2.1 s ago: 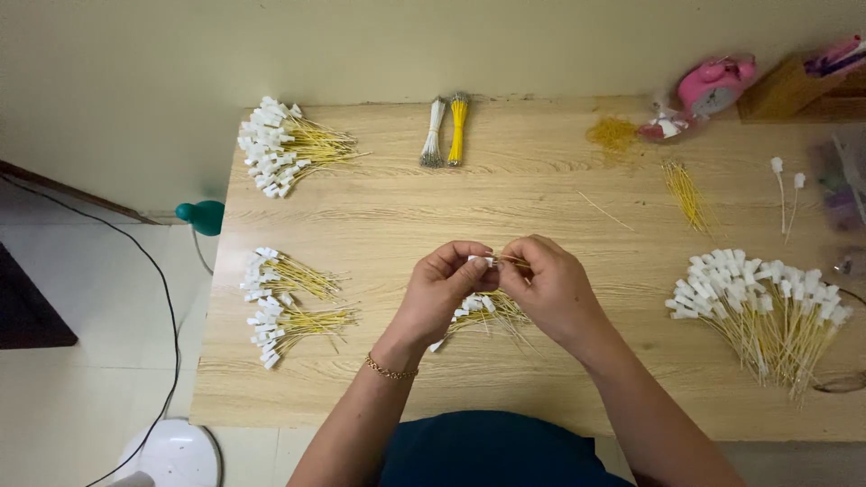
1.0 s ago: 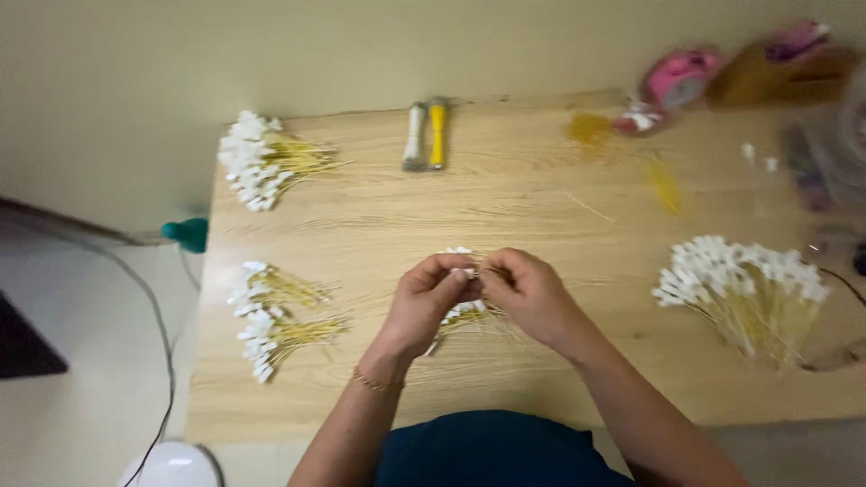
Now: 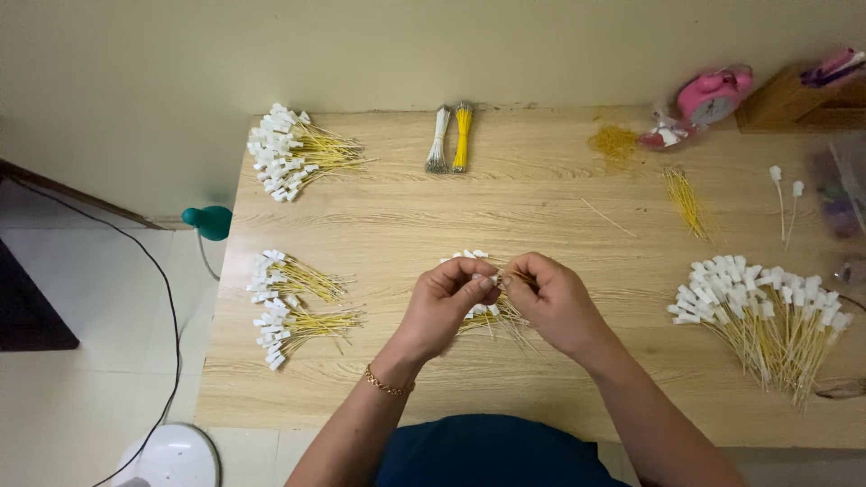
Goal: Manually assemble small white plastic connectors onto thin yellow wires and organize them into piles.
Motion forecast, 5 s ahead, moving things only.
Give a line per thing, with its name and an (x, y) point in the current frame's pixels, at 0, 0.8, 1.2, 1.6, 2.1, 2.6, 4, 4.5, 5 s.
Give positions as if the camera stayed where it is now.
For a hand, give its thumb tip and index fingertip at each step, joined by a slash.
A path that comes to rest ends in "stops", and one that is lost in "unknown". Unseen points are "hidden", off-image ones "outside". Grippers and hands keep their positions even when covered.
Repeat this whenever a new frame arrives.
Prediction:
white connector with yellow wire: (490, 279) (482, 257) hidden hidden hidden hidden hidden hidden hidden
white connector with yellow wire: hidden hidden hidden hidden hidden (508, 294) (578, 272) hidden hidden
left hand: (488, 280)/(491, 269) (477, 274)/(480, 263) (474, 283)/(475, 271) (433, 297)/(430, 279) (449, 321)/(458, 302) (478, 311)/(486, 302) (480, 325)/(478, 290) (464, 329)/(450, 295) (455, 326)/(447, 289)
right hand: (510, 285)/(506, 288) (515, 272)/(509, 275) (534, 276)/(531, 270) (498, 331)/(505, 325) (502, 312)/(496, 298) (520, 301)/(523, 297) (570, 286)/(572, 269) (481, 279)/(480, 268) (540, 330)/(548, 327)

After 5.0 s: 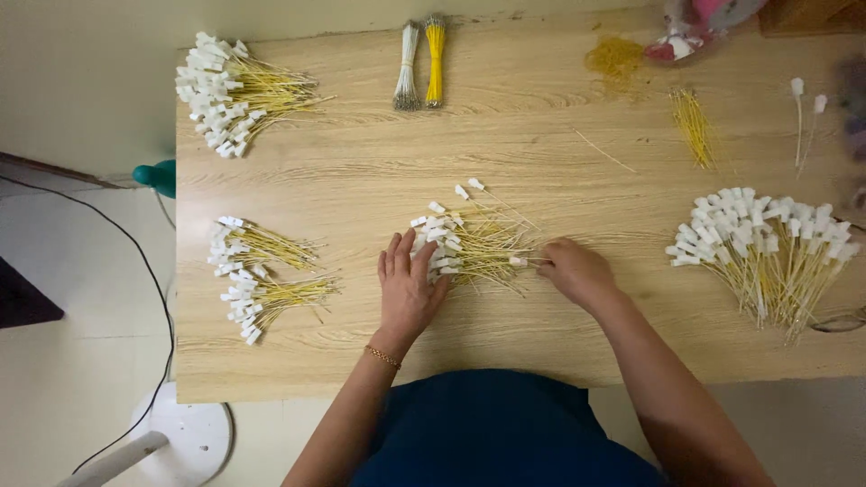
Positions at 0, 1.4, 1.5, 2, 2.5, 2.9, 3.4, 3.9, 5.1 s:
bunch of yellow wires with white connectors: (468, 243) (468, 243) (468, 243) (444, 256) (451, 258) (452, 256) (460, 254) (428, 219) hidden
left hand: (449, 280)/(436, 243) (422, 284)/(399, 249) (418, 281)/(398, 247) (420, 281)/(405, 241) (419, 282)/(406, 242) (419, 261)/(404, 229) (392, 314)/(372, 282) (387, 352)/(363, 331) (174, 333)/(178, 327)
right hand: (540, 275)/(549, 270) (569, 200)/(573, 188) (542, 208)/(542, 207) (454, 272)/(469, 224) (475, 290)/(479, 219) (488, 262)/(478, 222) (492, 268)/(486, 229) (480, 243)/(465, 214) (286, 231)/(289, 190)

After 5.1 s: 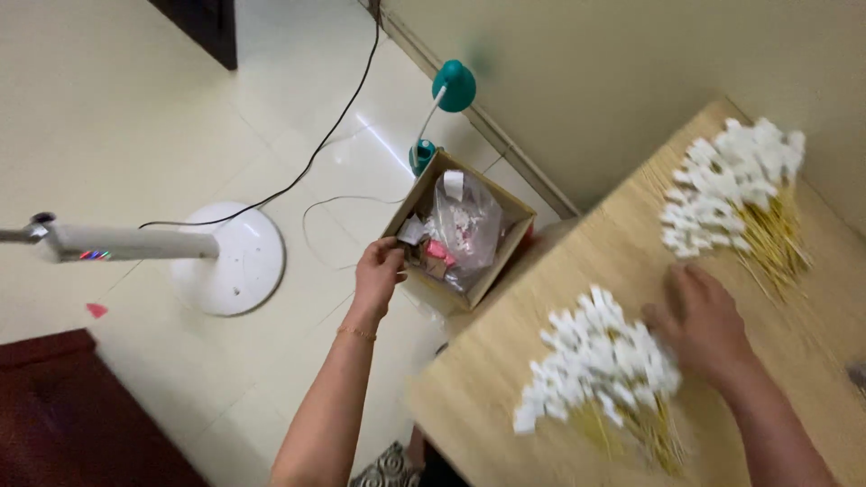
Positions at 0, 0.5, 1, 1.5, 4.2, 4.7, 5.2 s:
clear plastic bag of white connectors: (463, 227) (443, 218) (445, 209) (499, 203) (542, 181) (477, 183) (435, 184)
left hand: (397, 254)/(396, 242) (440, 261)/(439, 252) (418, 245)/(422, 230) (421, 240)/(443, 190) (394, 197)/(415, 198) unknown

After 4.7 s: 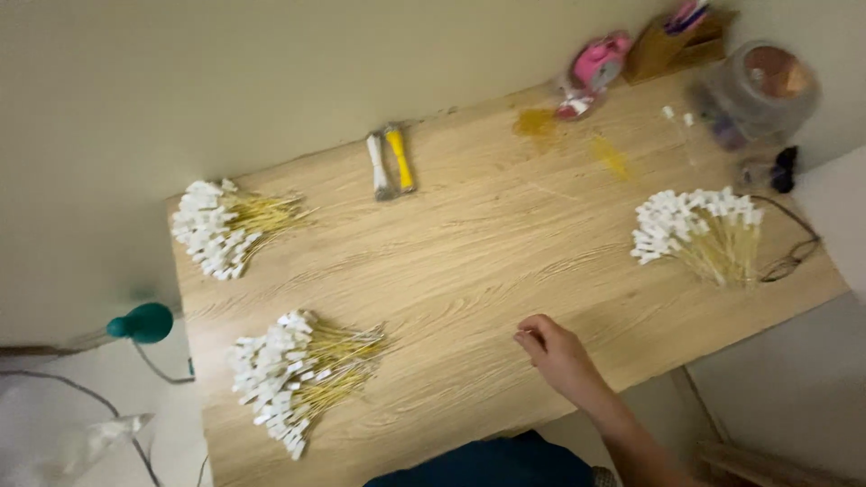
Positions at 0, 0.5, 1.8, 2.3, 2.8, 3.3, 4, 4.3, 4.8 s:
clear plastic bag of white connectors: (154, 397) (169, 411) hidden hidden hidden hidden hidden hidden hidden
small white plastic connector: (518, 331) (495, 331) (452, 308) (465, 284) (491, 303) (499, 315) (495, 310) (491, 310) (455, 316)
thin white wire: (552, 189) (552, 189) hidden hidden (515, 301) (520, 314) (536, 302) (528, 301) (496, 306)
right hand: (519, 337)/(520, 335) (497, 338)/(495, 330) (517, 203)/(518, 200) (517, 212)/(514, 214) (528, 301)/(532, 301) (531, 315)/(532, 312) (530, 309)/(515, 290) (522, 308)/(506, 285) (523, 242)/(524, 231)

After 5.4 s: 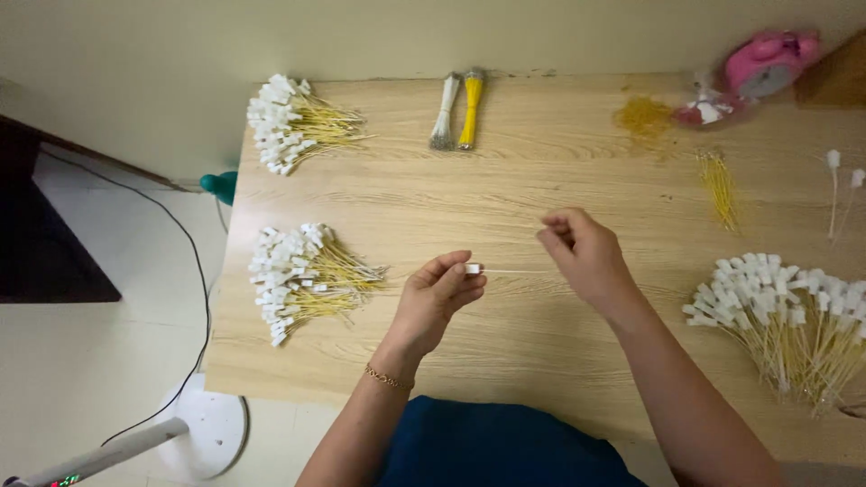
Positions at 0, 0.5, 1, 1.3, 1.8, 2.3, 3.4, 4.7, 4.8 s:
bunch of yellow wires with white connectors: (306, 277) (306, 277) (306, 277) (306, 277) (306, 277) (306, 277) (306, 277) (291, 291) (295, 291)
small white plastic connector: (472, 269) (473, 279) (476, 286) (475, 286) (484, 289) (467, 296) (328, 295) hidden hidden
thin yellow wire: (544, 227) (498, 276) (493, 285) (516, 282) (501, 288) hidden hidden hidden hidden
left hand: (459, 267)/(465, 255) (458, 275)/(470, 262) (459, 284)/(471, 273) (459, 282)/(471, 271) (468, 286)/(479, 274) (453, 292)/(464, 283) (315, 293)/(328, 280) (259, 297)/(233, 281) (267, 294)/(243, 275)
right hand: (544, 237)/(544, 226) (505, 286)/(504, 285) (500, 288)/(499, 292) (506, 287)/(502, 285) (500, 287)/(508, 290) (477, 302)/(487, 301) (327, 294)/(336, 299) (319, 325)/(311, 269) (326, 316)/(313, 274)

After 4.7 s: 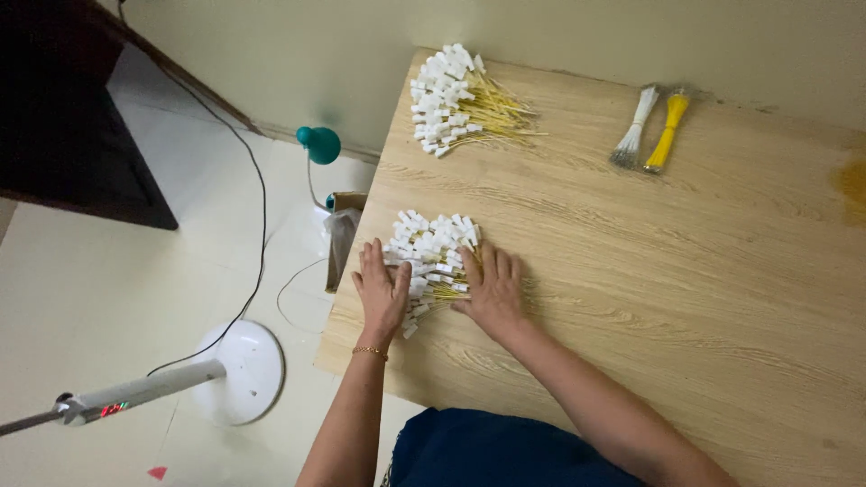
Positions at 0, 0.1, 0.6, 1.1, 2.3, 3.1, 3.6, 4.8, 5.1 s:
bunch of yellow wires with white connectors: (436, 264) (438, 264) (596, 262) (734, 244) (774, 257) (737, 243) (718, 228) stops
bunch of yellow wires with white connectors: (463, 100) (463, 100) (463, 100) (463, 100) (564, 197) (584, 213) stops
bunch of yellow wires with white connectors: outside outside outside outside outside outside outside (774, 322) (780, 322)
left hand: (410, 264)/(379, 239) (418, 263)/(390, 235) (587, 274)/(570, 229) (537, 232)/(524, 195) (535, 232)/(521, 189) (664, 296)/(655, 251) (724, 290)/(724, 249) (786, 344)/(782, 292) (777, 344)/(776, 286)
right hand: (455, 305)/(464, 246) (460, 297)/(462, 251) (608, 305)/(625, 272) (723, 286)/(778, 272) (568, 253)/(578, 224) (760, 282)/(765, 275) outside (831, 374)/(861, 352) outside

